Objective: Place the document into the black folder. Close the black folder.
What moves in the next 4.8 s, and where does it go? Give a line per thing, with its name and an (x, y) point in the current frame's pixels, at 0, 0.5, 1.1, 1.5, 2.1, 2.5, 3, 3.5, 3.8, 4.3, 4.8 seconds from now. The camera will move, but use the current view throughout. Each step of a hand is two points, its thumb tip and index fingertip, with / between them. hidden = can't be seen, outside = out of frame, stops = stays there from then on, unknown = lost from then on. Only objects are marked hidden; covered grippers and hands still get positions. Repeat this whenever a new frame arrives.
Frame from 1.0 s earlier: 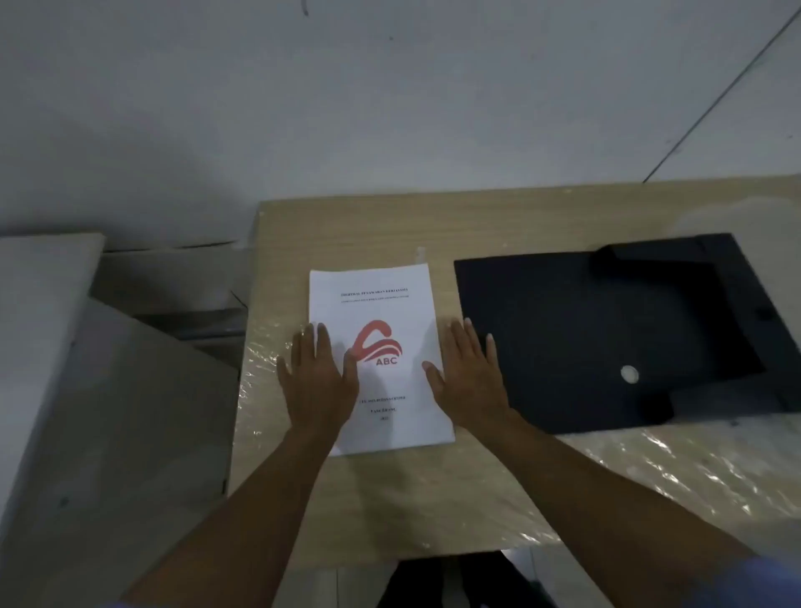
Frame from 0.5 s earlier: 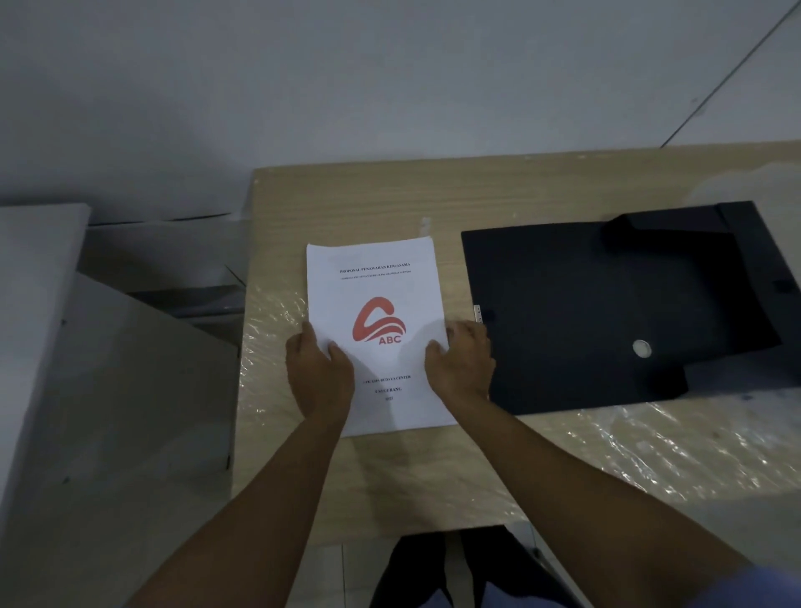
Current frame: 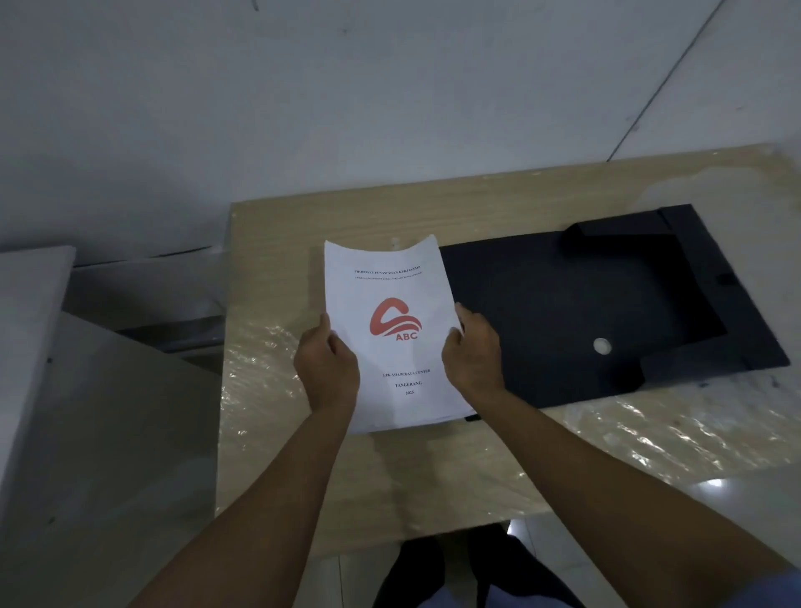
white document with red ABC logo: (396, 333) (526, 305) (569, 314) (578, 313) (653, 301) (683, 291) (683, 290) (683, 290) (683, 290) (683, 290) hidden
black box folder: (601, 307) (601, 307) (601, 307) (601, 307) (601, 307) (601, 307) (573, 300) (579, 302) (617, 292) (750, 287) (698, 274)
left hand: (327, 338)/(321, 318) (453, 307)/(447, 291) (506, 311)/(492, 298) (516, 315)/(501, 303) (599, 312)/(583, 292) (637, 306)/(619, 280) (508, 319)/(460, 304) (489, 289)/(438, 301) (517, 267)/(490, 270) (761, 201)/(741, 195) (694, 281)/(655, 255)
right hand: (452, 327)/(447, 314) (610, 333)/(617, 306) (688, 381)/(714, 330) (694, 379)/(715, 331) (703, 375)/(728, 328) (703, 372)/(729, 326) (700, 372)/(727, 326) (696, 372)/(717, 329) (696, 371)/(717, 331) (742, 370)/(724, 327) (757, 286)/(753, 256)

